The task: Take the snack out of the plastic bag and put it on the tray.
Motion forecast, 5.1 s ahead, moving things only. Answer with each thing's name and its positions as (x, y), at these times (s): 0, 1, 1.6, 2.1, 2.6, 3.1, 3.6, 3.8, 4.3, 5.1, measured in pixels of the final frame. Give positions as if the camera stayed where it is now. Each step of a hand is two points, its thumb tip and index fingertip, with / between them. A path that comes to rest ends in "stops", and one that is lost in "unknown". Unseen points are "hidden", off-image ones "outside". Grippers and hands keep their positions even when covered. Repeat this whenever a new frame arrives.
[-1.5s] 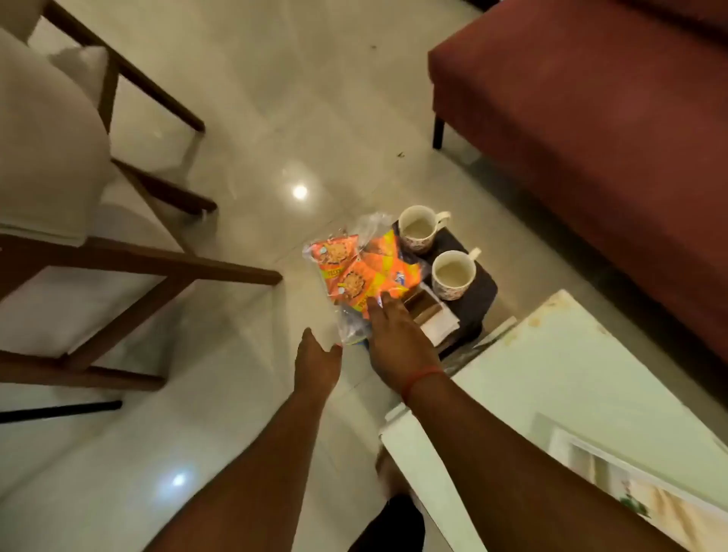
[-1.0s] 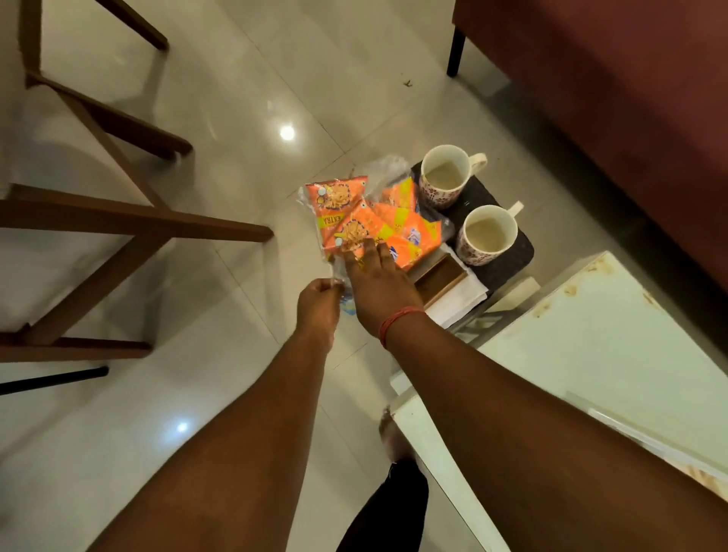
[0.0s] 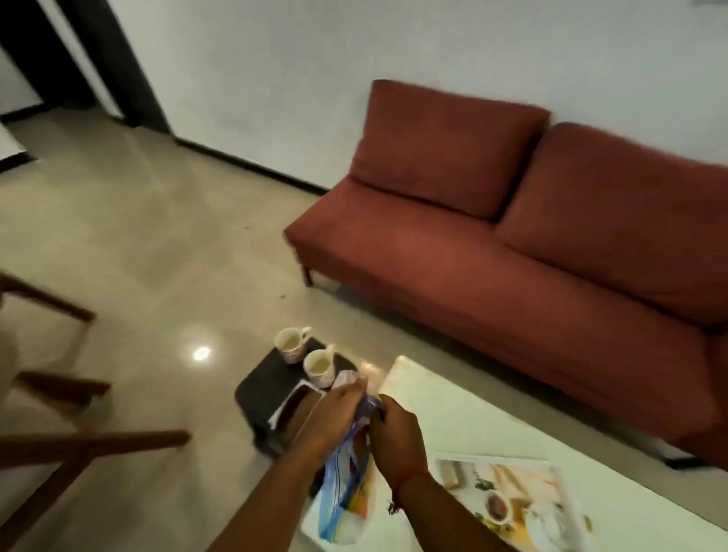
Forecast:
clear zip bag with blue seal: (347, 472) outside outside outside outside outside (522, 507) (479, 521) (427, 518) outside
orange Kurkure snack packet: hidden hidden hidden hidden hidden (616, 482) (648, 491) (582, 514) (487, 510) hidden
orange Kurkure snack packet: hidden hidden hidden hidden hidden hidden hidden hidden (432, 488) (603, 545)
pink and white snack packet: hidden hidden hidden hidden hidden hidden hidden hidden (408, 492) outside
left hand: (368, 373)/(368, 408) outside (670, 518)/(694, 481) (637, 480)/(652, 459) (695, 517)/outside (618, 489)/(643, 482) (483, 462)/(487, 454) (450, 477)/(456, 470) (389, 491)/(392, 456) (569, 539)/(552, 500)
right hand: (371, 415)/(361, 419) outside/(709, 535) (703, 526)/(675, 478) outside outside (681, 542)/(664, 524) outside (627, 540)/(614, 526) (496, 547)/(503, 519) outside

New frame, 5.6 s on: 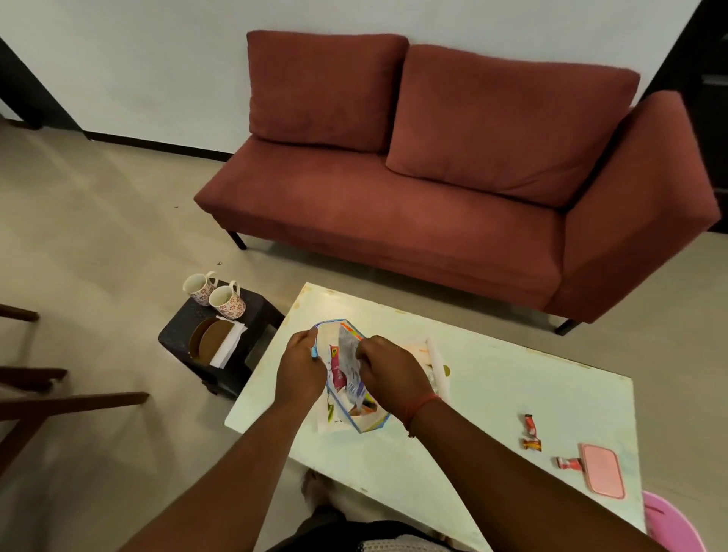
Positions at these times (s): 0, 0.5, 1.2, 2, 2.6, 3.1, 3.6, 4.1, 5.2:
clear zip bag with blue seal: (347, 378) (287, 354) (276, 358) (406, 375) (339, 361) (264, 355) (250, 353) (292, 357) (455, 383)
orange Kurkure snack packet: (351, 366) (352, 359) (354, 353) hidden hidden (353, 347) stops
orange Kurkure snack packet: (315, 338) (278, 335) (272, 341) (403, 357) (340, 338) (359, 329) (333, 372) (336, 355) hidden
pink and white snack packet: (337, 371) (261, 345) (254, 346) (383, 372) (328, 364) (243, 350) (242, 348) (270, 346) (436, 361)
orange Kurkure snack packet: hidden (279, 367) (268, 369) hidden hidden (264, 368) (262, 364) (287, 367) hidden
left hand: (323, 348)/(318, 329) (257, 337)/(259, 332) (242, 346)/(249, 330) (363, 355)/(362, 328) (318, 338)/(314, 326) (235, 347)/(233, 335) (220, 349)/(216, 334) (261, 350)/(266, 331) (415, 365)/(410, 329)
right hand: (361, 355)/(359, 358) (380, 334)/(375, 328) (357, 377)/(366, 370) (394, 395)/(397, 365) (352, 370)/(349, 351) (370, 345)/(366, 337) (336, 386)/(341, 378) (352, 328)/(344, 323) (438, 395)/(435, 383)

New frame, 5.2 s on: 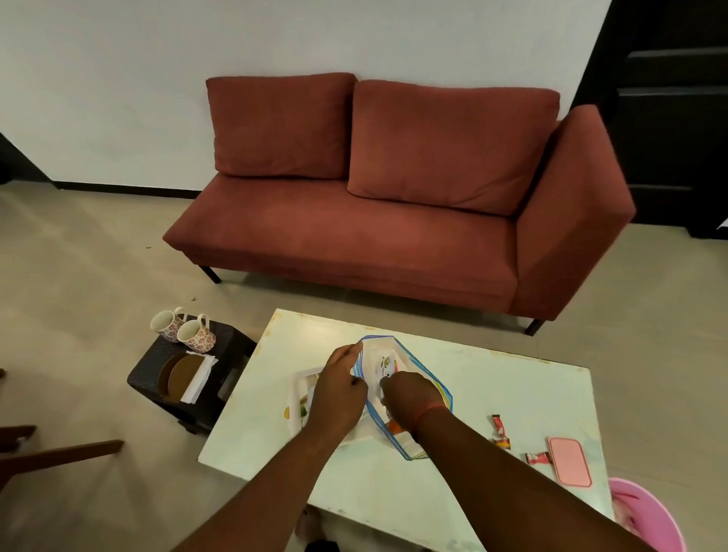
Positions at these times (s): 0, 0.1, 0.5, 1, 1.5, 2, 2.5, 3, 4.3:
clear zip bag with blue seal: (398, 387) (394, 386) (319, 374) (220, 381) (209, 387) (251, 385) (364, 373) (390, 384) (241, 366)
pink and white snack packet: (387, 369) (381, 366) (308, 351) (296, 371) (297, 397) hidden hidden hidden hidden
orange Kurkure snack packet: hidden hidden (337, 398) (218, 392) (217, 396) (243, 390) (362, 378) (384, 398) (367, 367)
left hand: (359, 373)/(354, 340) (353, 371)/(348, 341) (295, 359)/(292, 338) (182, 383)/(186, 358) (176, 384)/(175, 365) (219, 379)/(223, 354) (330, 365)/(327, 333) (351, 368)/(350, 335) (204, 365)/(212, 335)
right hand: (389, 401)/(387, 391) (374, 391)/(378, 384) (329, 350)/(327, 351) (330, 371)/(326, 368) (312, 406)/(308, 398) (302, 373)/(300, 370) (360, 408)/(354, 388) (392, 406)/(380, 404) (359, 377)/(358, 373)

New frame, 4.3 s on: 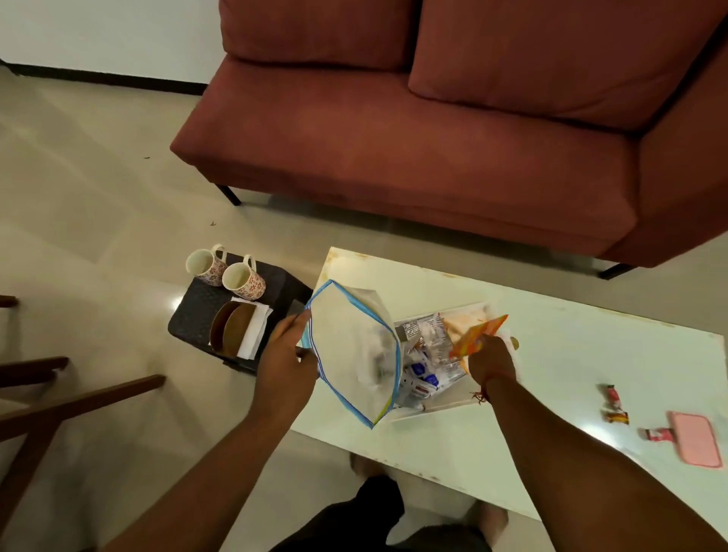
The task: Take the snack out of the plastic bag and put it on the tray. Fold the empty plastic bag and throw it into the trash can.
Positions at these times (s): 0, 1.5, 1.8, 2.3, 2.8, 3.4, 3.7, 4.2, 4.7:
clear zip bag with blue seal: (353, 353) (582, 343) (682, 368) (690, 370) outside outside outside outside outside
orange Kurkure snack packet: (478, 336) hidden (462, 354) stops
left hand: (304, 352)/(307, 309) (547, 362)/(525, 315) (635, 342)/(646, 261) (581, 289)/(568, 287) (665, 252)/(647, 274) outside outside outside unknown
right hand: (477, 352)/(470, 345) (587, 414)/(584, 351) outside/(704, 330) outside outside outside outside outside outside

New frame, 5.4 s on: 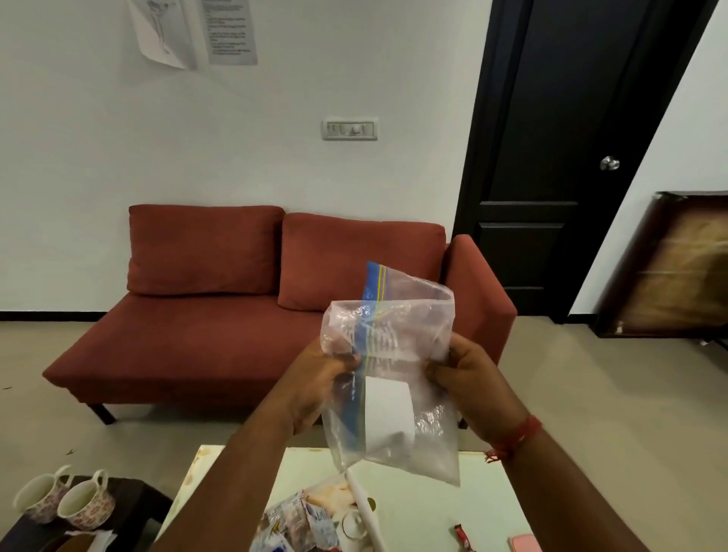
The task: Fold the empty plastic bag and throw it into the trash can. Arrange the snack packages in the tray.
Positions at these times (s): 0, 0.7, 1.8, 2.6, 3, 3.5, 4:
clear zip bag with blue seal: (390, 376) (468, 438) (633, 464) outside outside outside outside
left hand: (362, 358)/(371, 344) (451, 401)/(466, 395) (672, 457)/(676, 434) outside/(562, 504) outside/(541, 513) outside/(472, 529) outside/(324, 546)
right hand: (427, 368)/(410, 349) (508, 437)/(500, 407) (713, 481)/(680, 428) outside outside outside outside/(418, 543)

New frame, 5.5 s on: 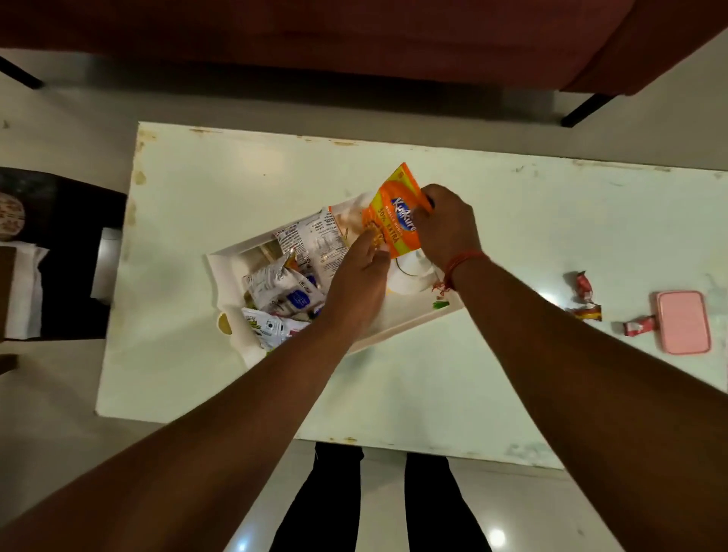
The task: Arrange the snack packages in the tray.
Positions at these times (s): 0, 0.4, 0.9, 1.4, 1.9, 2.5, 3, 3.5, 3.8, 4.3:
orange Kurkure snack packet: (337, 301) (337, 301) (337, 301) (337, 301) (337, 301) (337, 301) (337, 301) (337, 301) (335, 276) (366, 247)
orange Kurkure snack packet: (313, 244) (313, 244) (313, 244) (315, 242) (334, 236) (437, 263) (455, 271) (440, 276) stops
orange Kurkure snack packet: (397, 212) (419, 201) (424, 204) stops
left hand: (384, 246)/(387, 229) (415, 233)/(413, 217) (417, 232)/(404, 210) (338, 260)/(326, 228) (296, 266)/(286, 237) (399, 309)/(393, 284) (438, 307)/(430, 290) (388, 310)/(381, 284) (356, 310)/(347, 282) (323, 284)/(348, 284)
right hand: (420, 209)/(414, 211) (451, 189)/(448, 188) (454, 191)/(465, 177) (347, 276)/(357, 236) (355, 259)/(352, 225) (468, 262)/(469, 267) (491, 285)/(491, 283) (451, 285)/(456, 268) (355, 311)/(363, 294) (396, 263)/(383, 261)

